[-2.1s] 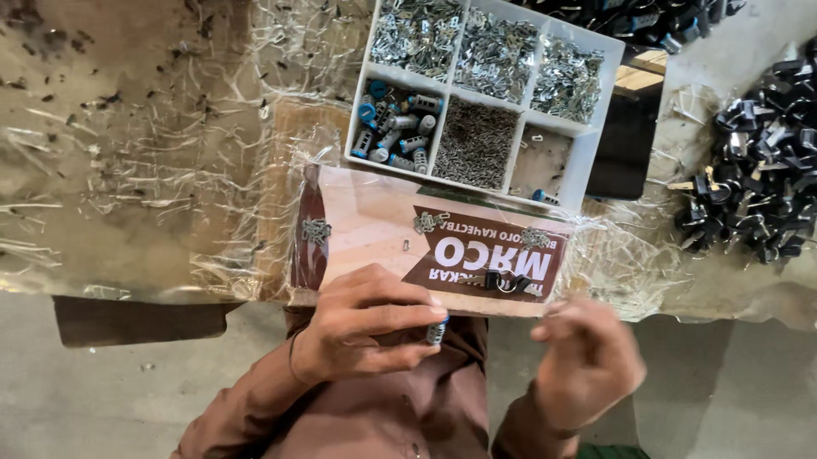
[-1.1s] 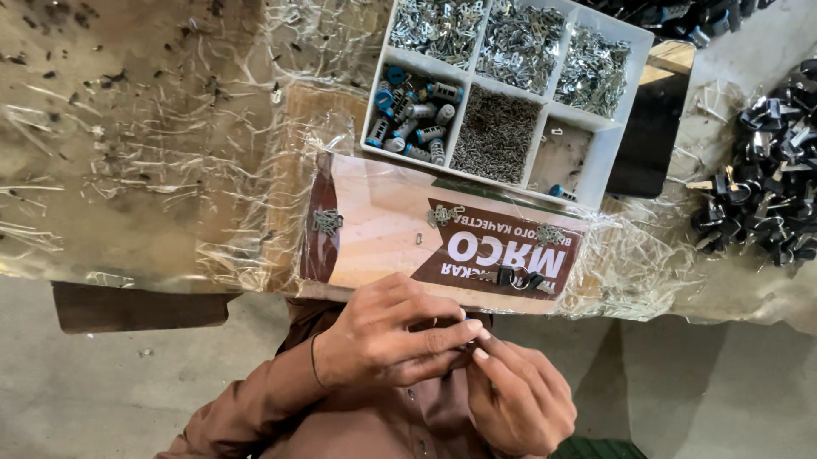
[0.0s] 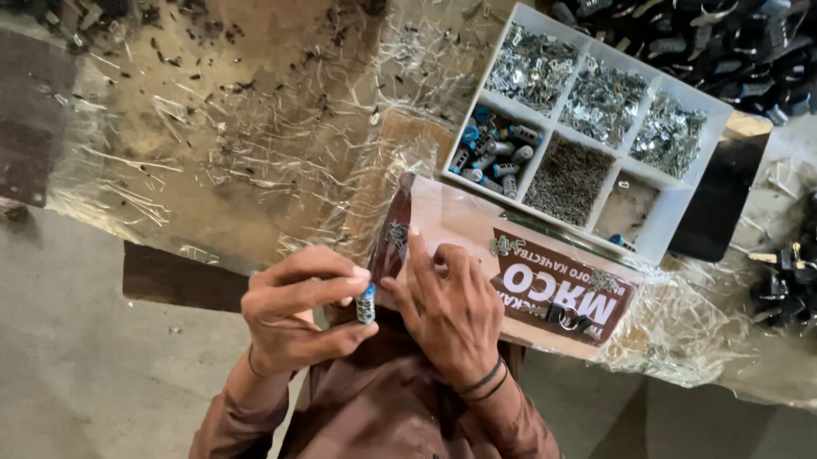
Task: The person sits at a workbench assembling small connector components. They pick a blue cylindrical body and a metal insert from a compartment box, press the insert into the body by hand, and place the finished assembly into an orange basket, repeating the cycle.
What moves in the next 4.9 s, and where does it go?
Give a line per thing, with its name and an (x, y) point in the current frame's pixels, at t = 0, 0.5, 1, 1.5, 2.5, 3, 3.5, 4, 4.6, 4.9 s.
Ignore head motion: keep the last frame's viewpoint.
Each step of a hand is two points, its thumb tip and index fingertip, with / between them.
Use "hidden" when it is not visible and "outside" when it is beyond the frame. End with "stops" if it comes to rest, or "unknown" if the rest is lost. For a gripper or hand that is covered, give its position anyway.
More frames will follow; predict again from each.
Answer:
grey lock cylinder with blue cap: (366, 305) (411, 319) (428, 321) (411, 312) (501, 362) (504, 362) (503, 373) (451, 322) (501, 357) (508, 361)
small flat metal wafer: (496, 263) (496, 263) (496, 263) (496, 263) (496, 263) (496, 263) (496, 263) (512, 298) (532, 344) (543, 368)
left hand: (372, 327)/(360, 280) (411, 337)/(410, 295) (425, 337)/(427, 296) (411, 331)/(411, 287) (494, 378)/(503, 342) (495, 379)/(510, 346) (493, 385)/(510, 353) (449, 340)/(451, 298) (489, 374)/(508, 338) (497, 379)/(512, 341)
right hand: (395, 286)/(417, 240) (423, 295)/(419, 255) (432, 318)/(442, 293) (444, 327)/(442, 298) (502, 367)/(518, 368) (513, 374)/(526, 372) (508, 379)/(517, 350) (461, 320)/(485, 288) (511, 366)/(529, 364) (516, 362)/(535, 366)

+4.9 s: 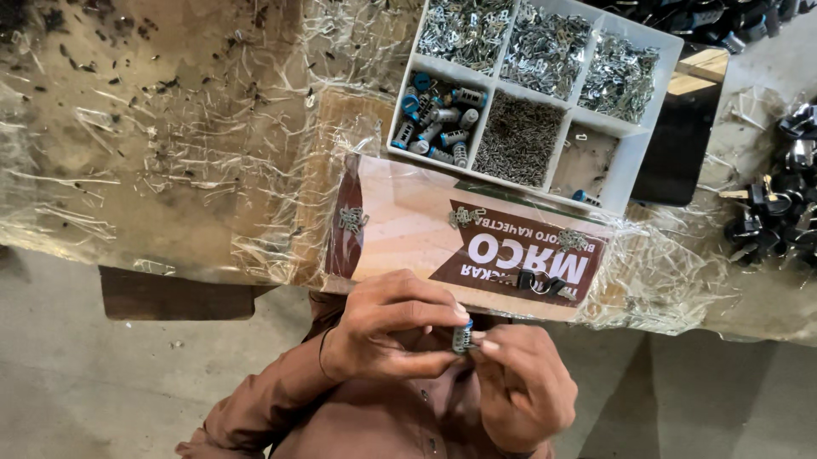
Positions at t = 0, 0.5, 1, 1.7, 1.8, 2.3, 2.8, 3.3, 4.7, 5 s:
grey lock cylinder with blue cap: (462, 337) (466, 336) (469, 337) (450, 300) (450, 296) (464, 314) (459, 314) hidden hidden hidden
black-headed keys on a ring: (540, 282) (540, 282) (540, 282) (540, 282) (540, 282) (505, 330) (498, 322) hidden hidden hidden
black-headed keys on a ring: hidden hidden hidden hidden hidden hidden hidden hidden (624, 319) (557, 295)
left hand: (455, 356)/(461, 316) (459, 353)/(466, 316) (462, 356)/(467, 319) (438, 308)/(454, 287) (436, 305)/(449, 286) (450, 320)/(463, 302) (452, 327)/(448, 297) (408, 293)/(396, 277) (449, 193)/(464, 187) (460, 120)/(460, 107)
right hand: (475, 336)/(490, 338) (474, 342)/(482, 334) (489, 354)/(499, 321) (527, 295)/(545, 283) (530, 293)/(549, 280) (504, 331)/(514, 315) (483, 326)/(489, 306) (638, 210)/(645, 170) (624, 299)/(625, 277) (536, 294)/(546, 274)

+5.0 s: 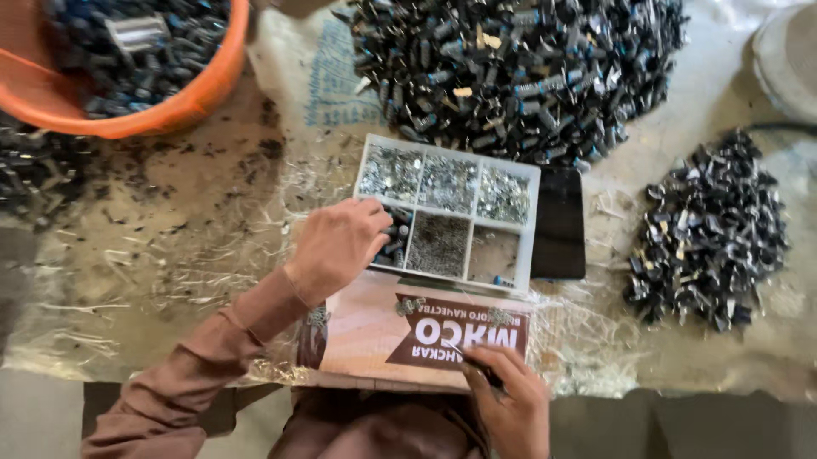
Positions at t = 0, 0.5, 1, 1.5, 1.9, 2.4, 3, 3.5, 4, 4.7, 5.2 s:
grey lock cylinder with blue cap: hidden (430, 352) (448, 304) (434, 263) (420, 231) (420, 229) (422, 233) (423, 231) (418, 229) (423, 236) (422, 240)
black-headed keys on a ring: (483, 368) (460, 332) stops
left hand: (385, 236)/(385, 227) (430, 357)/(437, 323) (432, 316)/(451, 279) (428, 282)/(432, 235) (415, 248)/(420, 204) (418, 245)/(417, 207) (417, 250)/(418, 213) (418, 248)/(418, 211) (417, 246)/(416, 209) (420, 251)/(419, 215) (418, 255)/(419, 219)
right hand: (469, 371)/(473, 351) (491, 382)/(501, 360) (465, 323)/(467, 292) (455, 271)/(445, 253) (433, 225)/(441, 218) (446, 232)/(449, 219) (440, 243)/(439, 240) (444, 241)/(434, 226) (447, 237)/(450, 224) (441, 238)/(443, 238) (451, 248)/(444, 251)

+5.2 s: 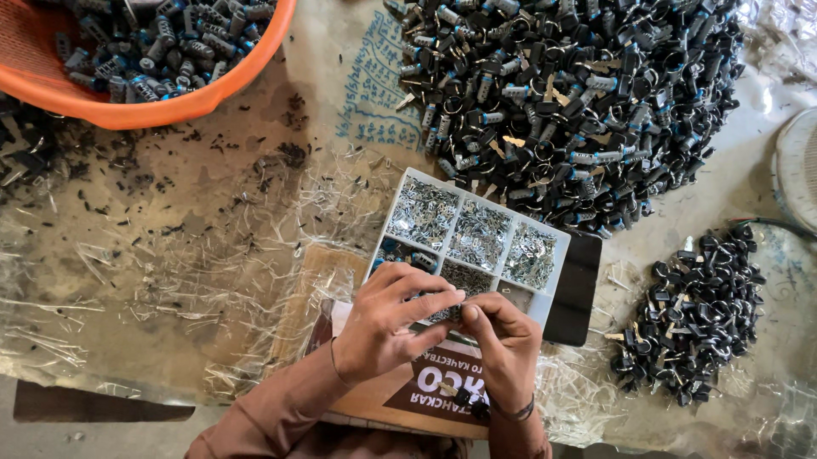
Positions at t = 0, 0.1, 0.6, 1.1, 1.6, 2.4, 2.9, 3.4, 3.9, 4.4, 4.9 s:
right hand: (472, 309)/(463, 309) (467, 310)/(463, 308) (468, 297)/(473, 279) (474, 302)/(478, 297) (466, 316)/(469, 310) (478, 298)/(486, 286) (466, 305)/(466, 300) (459, 304)/(463, 299) (457, 307)/(462, 303) (460, 277)/(468, 268) (478, 297)/(475, 295)

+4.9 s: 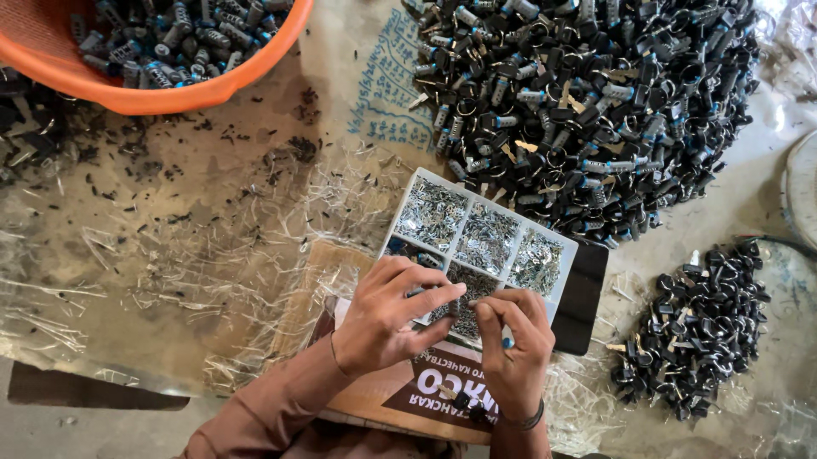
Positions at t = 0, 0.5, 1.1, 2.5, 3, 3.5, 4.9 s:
grey lock cylinder with blue cap: (454, 306) (454, 309) (451, 310) (425, 306) (440, 305) (436, 316) (343, 445)
black-headed keys on a ring: hidden hidden hidden (632, 356) (646, 424) (540, 407) hidden
left hand: (448, 319)/(459, 286) (452, 319)/(464, 291) (446, 321)/(461, 291) (425, 319)/(420, 289) (439, 316)/(437, 288) (435, 328)/(434, 300) (349, 455)/(338, 431)
right hand: (481, 304)/(477, 302) (462, 313)/(468, 304) (464, 319)/(465, 310) (628, 362)/(646, 351) (659, 432)/(664, 430) (542, 400)/(551, 403) (382, 416)/(415, 380)

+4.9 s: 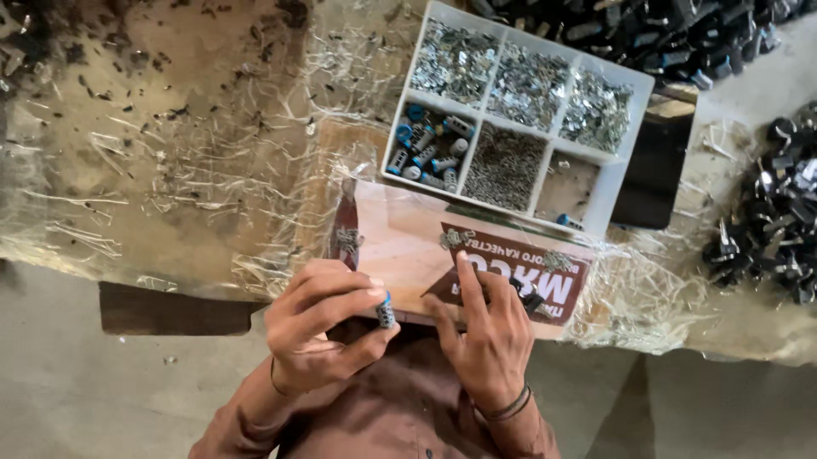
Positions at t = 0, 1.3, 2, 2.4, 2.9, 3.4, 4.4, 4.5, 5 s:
grey lock cylinder with blue cap: (384, 310) (457, 354) (462, 350) (466, 355) (386, 320) (332, 302) (447, 349) (448, 352) (463, 354)
left hand: (393, 324)/(376, 293) (452, 373)/(459, 335) (456, 367)/(466, 331) (457, 366)/(478, 334) (386, 332)/(379, 297) (341, 314)/(322, 281) (439, 371)/(446, 328) (440, 373)/(445, 331) (446, 365)/(463, 334)
right hand: (432, 300)/(466, 257) (472, 378)/(480, 371) (493, 357)/(501, 357) (480, 358)/(490, 350) (424, 311)/(431, 295) (398, 314)/(415, 270) (470, 348)/(482, 349) (468, 348)/(492, 343) (478, 354)/(503, 332)

